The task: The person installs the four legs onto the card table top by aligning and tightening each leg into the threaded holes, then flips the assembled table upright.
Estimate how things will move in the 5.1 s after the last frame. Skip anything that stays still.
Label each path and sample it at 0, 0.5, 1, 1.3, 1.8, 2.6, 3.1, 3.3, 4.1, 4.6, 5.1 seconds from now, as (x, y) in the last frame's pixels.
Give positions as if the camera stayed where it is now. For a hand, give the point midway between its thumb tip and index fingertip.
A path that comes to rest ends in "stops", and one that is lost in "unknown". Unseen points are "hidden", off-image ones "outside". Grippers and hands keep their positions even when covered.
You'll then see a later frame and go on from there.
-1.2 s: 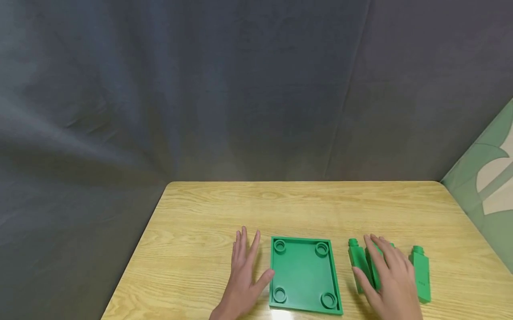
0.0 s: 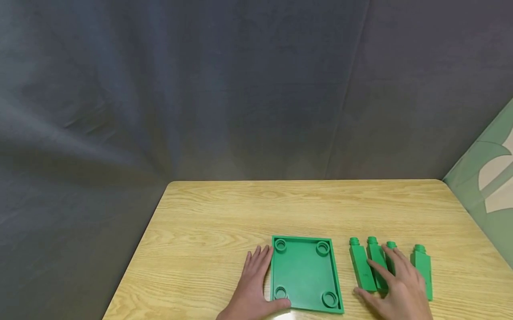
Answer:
green plastic table leg: (362, 266) (357, 265) (355, 263) (355, 263) (357, 259) (366, 262) (370, 260) (365, 259) (325, 245) (306, 237) (291, 234)
right hand: (368, 276) (359, 273) (356, 274) (358, 271) (372, 267) (385, 262) (392, 263) (390, 260) (344, 238) (320, 227) (299, 224)

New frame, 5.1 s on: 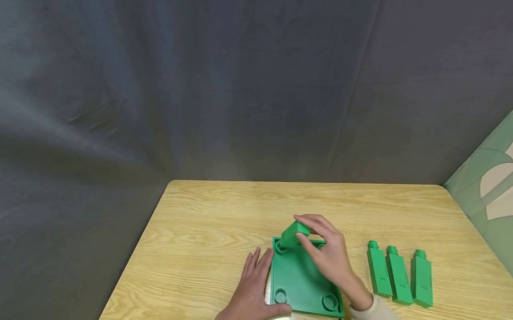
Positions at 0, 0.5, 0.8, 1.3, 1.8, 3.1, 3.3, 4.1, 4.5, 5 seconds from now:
green plastic table leg: (293, 236) (287, 238) (283, 239) stops
right hand: (301, 226) (293, 228) (287, 229) (282, 228) (283, 226) (285, 228) (284, 231) (283, 228) (283, 230) (284, 232)

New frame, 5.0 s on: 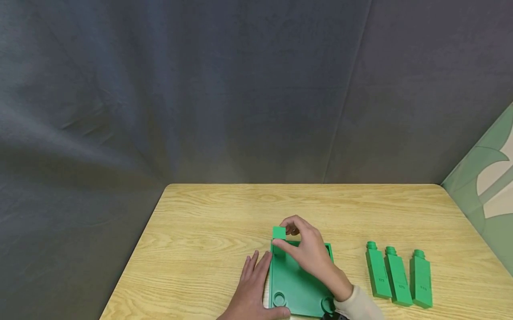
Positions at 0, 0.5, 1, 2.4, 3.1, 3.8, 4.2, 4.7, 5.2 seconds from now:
right hand: (282, 234) (280, 232) (280, 235) (282, 236) (282, 230) (279, 236) (278, 235) (279, 231) (295, 227)

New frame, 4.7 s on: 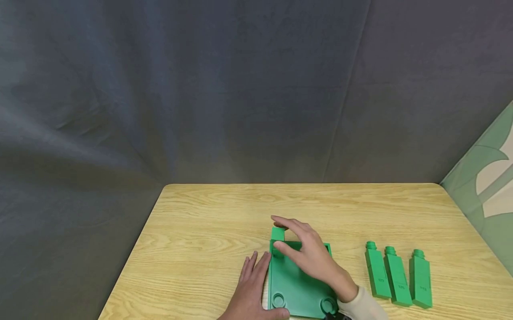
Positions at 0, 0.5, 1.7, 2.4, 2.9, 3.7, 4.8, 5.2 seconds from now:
green plastic table leg: (377, 270) (377, 270) (377, 270) (377, 270) (377, 270) (369, 268) (369, 267) (365, 268)
right hand: (278, 232) (295, 228) (370, 261) (392, 269) (387, 275) (377, 276) (377, 272) (385, 271)

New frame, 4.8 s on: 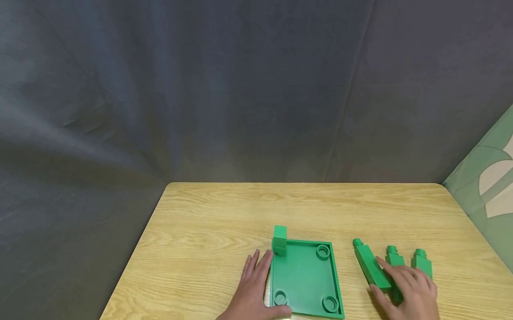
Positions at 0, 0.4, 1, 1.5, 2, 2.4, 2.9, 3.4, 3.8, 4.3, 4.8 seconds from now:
green plastic table leg: (371, 265) (366, 267) (366, 268) (366, 270) (371, 268) (353, 254) (337, 245) (329, 243) stops
right hand: (379, 271) (387, 270) (390, 266) (391, 270) (392, 263) (369, 249) (351, 240) (332, 234) stops

